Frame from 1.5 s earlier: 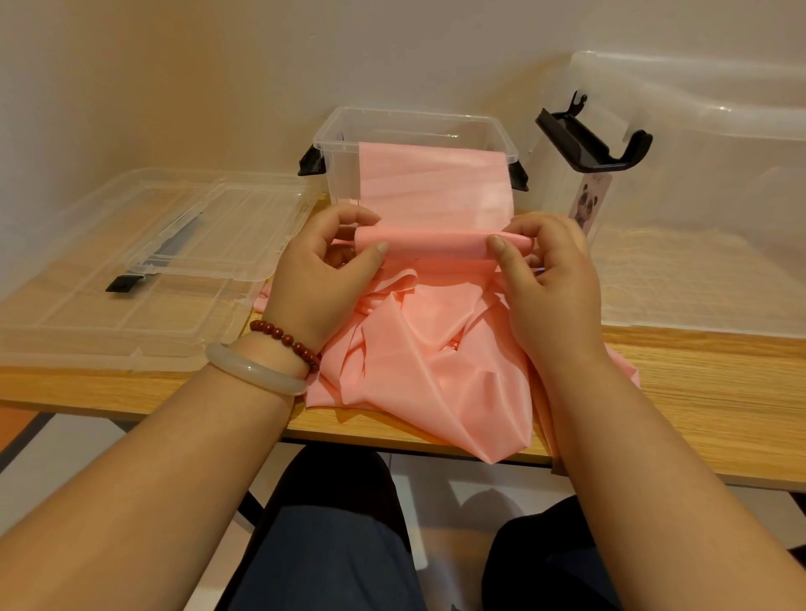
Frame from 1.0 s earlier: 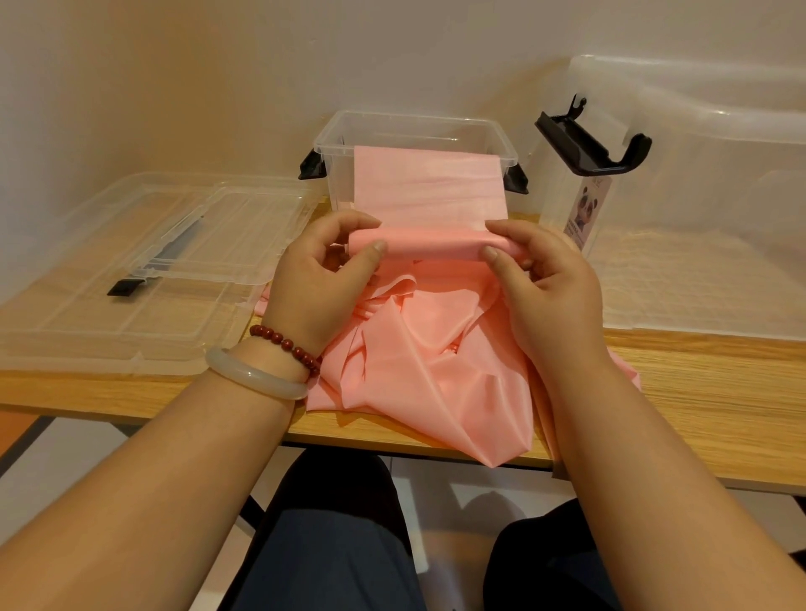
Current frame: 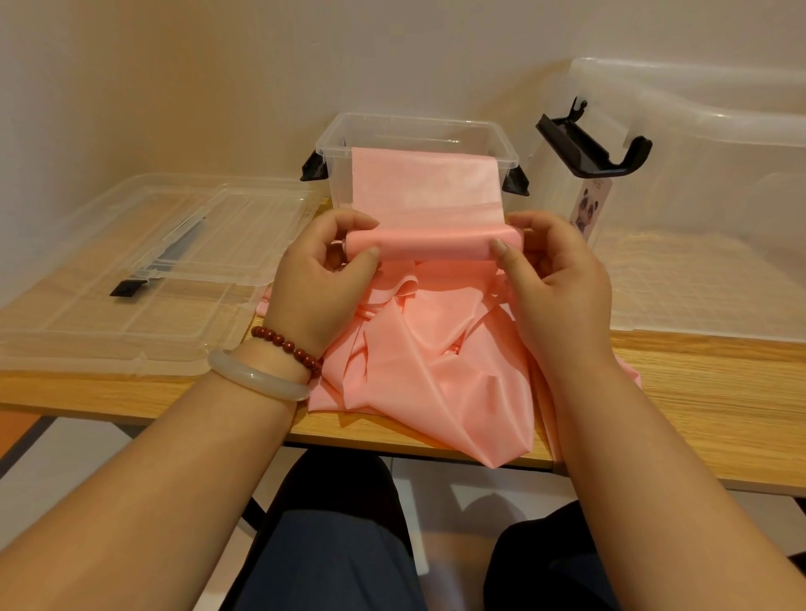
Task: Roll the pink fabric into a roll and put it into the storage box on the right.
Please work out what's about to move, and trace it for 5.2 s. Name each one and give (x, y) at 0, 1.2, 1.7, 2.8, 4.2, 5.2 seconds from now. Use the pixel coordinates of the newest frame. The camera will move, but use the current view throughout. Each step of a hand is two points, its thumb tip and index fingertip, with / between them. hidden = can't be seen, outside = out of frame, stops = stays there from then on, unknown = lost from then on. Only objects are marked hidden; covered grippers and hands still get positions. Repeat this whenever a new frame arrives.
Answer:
left hand: (372, 249)/(376, 221) (358, 230)/(364, 206) (369, 249)/(375, 214) (365, 235)/(367, 211) (363, 239)/(370, 210) (367, 240)/(376, 225)
right hand: (495, 240)/(507, 213) (486, 237)/(492, 225) (482, 257)/(495, 219) (496, 241)/(493, 219) (495, 246)/(502, 221) (479, 263)/(496, 223)

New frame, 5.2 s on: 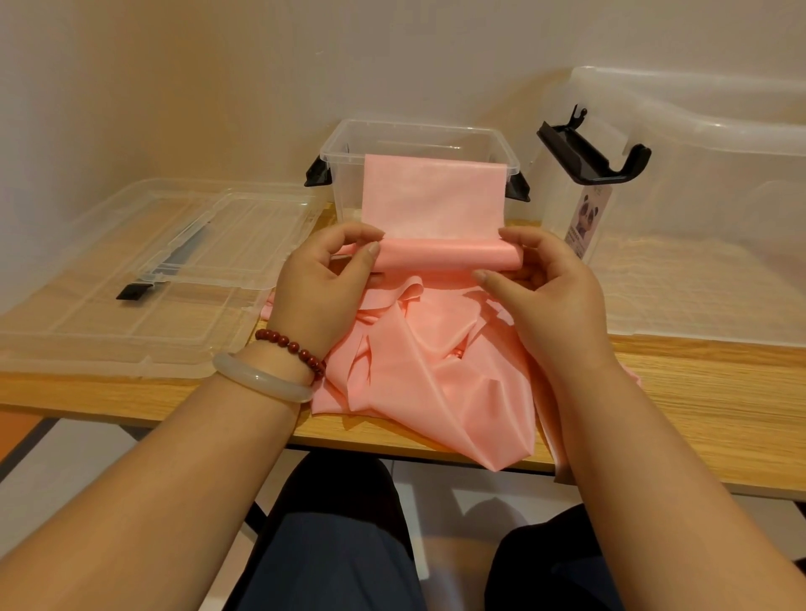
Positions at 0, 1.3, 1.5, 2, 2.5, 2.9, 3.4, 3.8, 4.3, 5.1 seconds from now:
left hand: (370, 245)/(380, 230) (379, 251)/(381, 222) (378, 247)/(378, 223) (377, 258)/(389, 229) (372, 245)/(375, 227) (368, 241)/(374, 221) (371, 243)/(367, 215) (379, 250)/(378, 217) stops
right hand: (481, 267)/(498, 228) (493, 255)/(503, 218) (489, 262)/(505, 218) (503, 250)/(507, 214) (504, 244)/(505, 234) (490, 256)/(498, 225) (500, 250)/(495, 230) (493, 261)/(496, 244) (500, 253)/(499, 237) (485, 268)/(498, 233)

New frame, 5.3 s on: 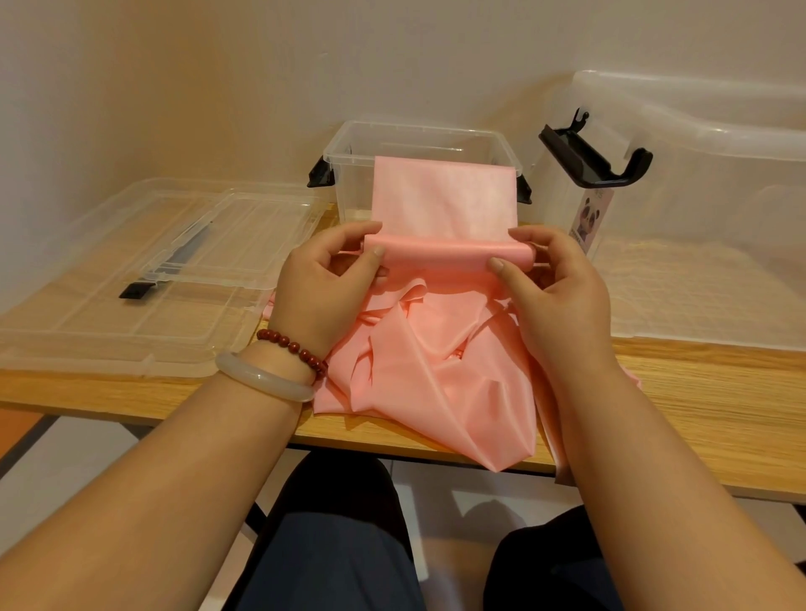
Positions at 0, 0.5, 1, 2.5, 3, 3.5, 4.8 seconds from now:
pink fabric strip: (446, 248) (443, 250) (443, 251) (443, 269) (451, 273) (460, 251) (458, 229)
left hand: (374, 246)/(378, 219) (377, 247)/(386, 231) (377, 242)/(369, 214) (379, 257)/(393, 248) (431, 254)/(438, 260) (419, 256)/(435, 236) (412, 218)/(407, 175)
right hand: (495, 257)/(509, 228) (483, 269)/(499, 235) (501, 247)/(507, 233) (490, 257)/(500, 258) (496, 270)/(511, 260) (480, 251)/(499, 220) (500, 214)/(515, 183)

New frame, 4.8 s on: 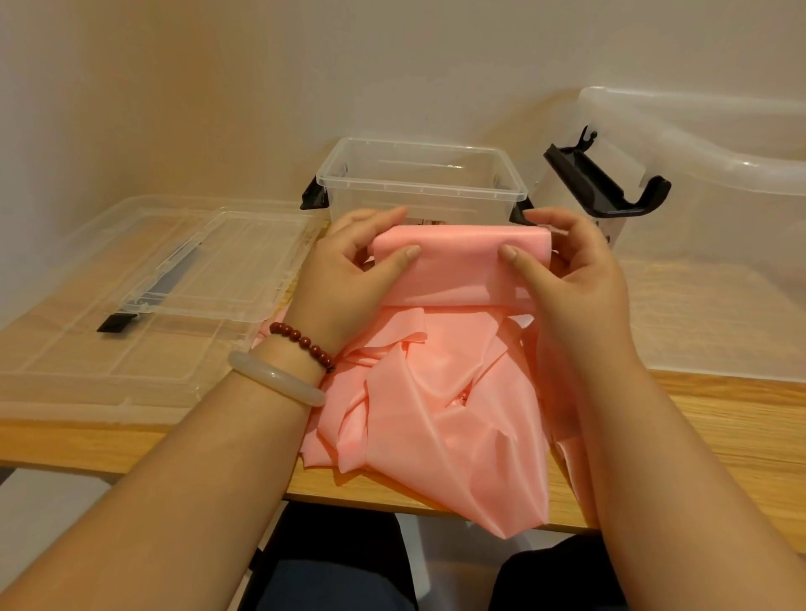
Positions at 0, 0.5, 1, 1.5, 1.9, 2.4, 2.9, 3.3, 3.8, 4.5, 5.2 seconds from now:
left hand: (411, 248)/(406, 202) (398, 251)/(403, 212) (391, 239)/(389, 208) (396, 241)/(394, 229) (398, 254)/(402, 216) (410, 258)/(404, 223) (410, 257)/(390, 212) (393, 247)/(379, 208) (384, 245)/(392, 201) (383, 234)/(394, 213) (401, 251)/(400, 217)
right hand: (506, 245)/(523, 213) (514, 246)/(527, 220) (502, 260)/(516, 222) (498, 258)/(518, 219) (509, 251)/(514, 238) (512, 253)/(517, 227) (491, 258)/(525, 195) (501, 262)/(527, 191) (520, 262)/(538, 197) (511, 250)/(537, 197) (530, 239)/(527, 220)

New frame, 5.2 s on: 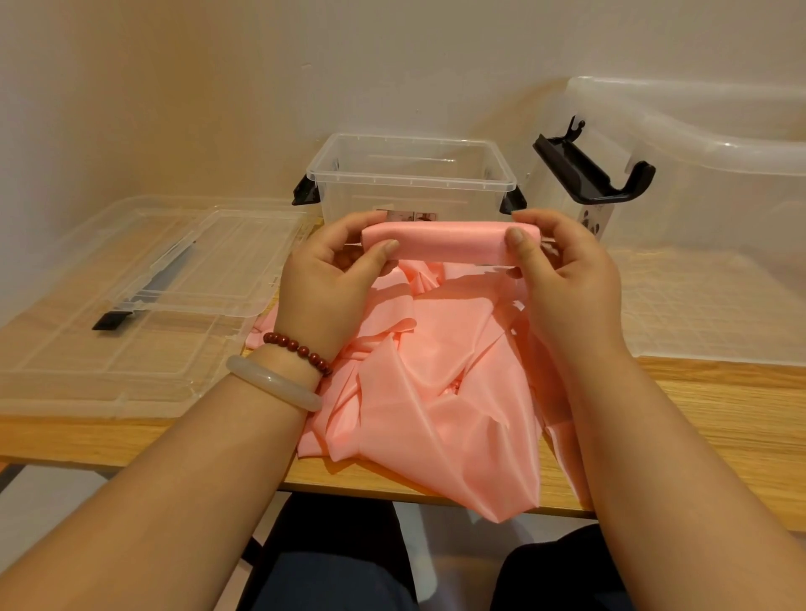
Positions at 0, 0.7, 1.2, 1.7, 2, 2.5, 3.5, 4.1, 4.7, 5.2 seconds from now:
pink fabric strip: (451, 242) (501, 196) (477, 216) (474, 215) (490, 211) (518, 209) (547, 188) (552, 45) outside outside
left hand: (390, 242)/(388, 207) (480, 279)/(484, 252) (496, 373)/(498, 325) (528, 398)/(544, 368) (529, 422)/(551, 401) (532, 413)/(555, 394) (503, 250)/(513, 209) (505, 58)/(523, 9) outside outside
right hand: (518, 228)/(514, 209) (546, 221)/(550, 202) (525, 229)/(520, 208) (517, 221)/(515, 199) (536, 217)/(537, 193) (567, 213)/(570, 188) (599, 201)/(602, 173) (574, 45)/(585, 8) outside outside

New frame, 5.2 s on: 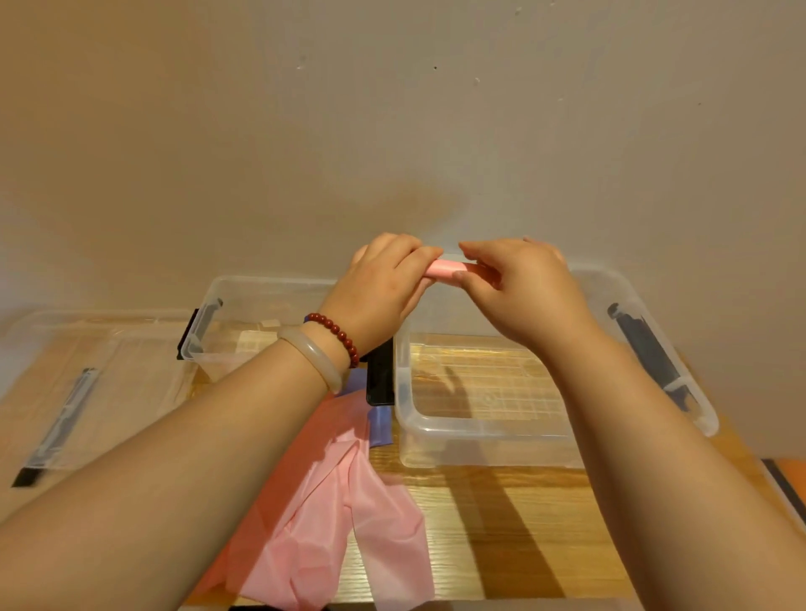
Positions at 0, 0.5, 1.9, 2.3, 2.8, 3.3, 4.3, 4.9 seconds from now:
pink fabric strip: (451, 271) (470, 273) (429, 341) (443, 342) (448, 338) (448, 340) (422, 351) (422, 351)
left hand: (431, 276)/(432, 256) (452, 272)/(456, 263) (421, 292)/(418, 257) (422, 292)/(419, 258) (421, 292)/(418, 259) (421, 292)/(419, 258) (374, 272)/(373, 240) (264, 332)/(273, 294)
right hand: (452, 265)/(457, 237) (453, 288)/(452, 282) (441, 340)/(439, 331) (427, 350)/(425, 338) (433, 352)/(426, 336) (431, 351)/(428, 338) (395, 267)/(402, 280) (282, 322)/(288, 332)

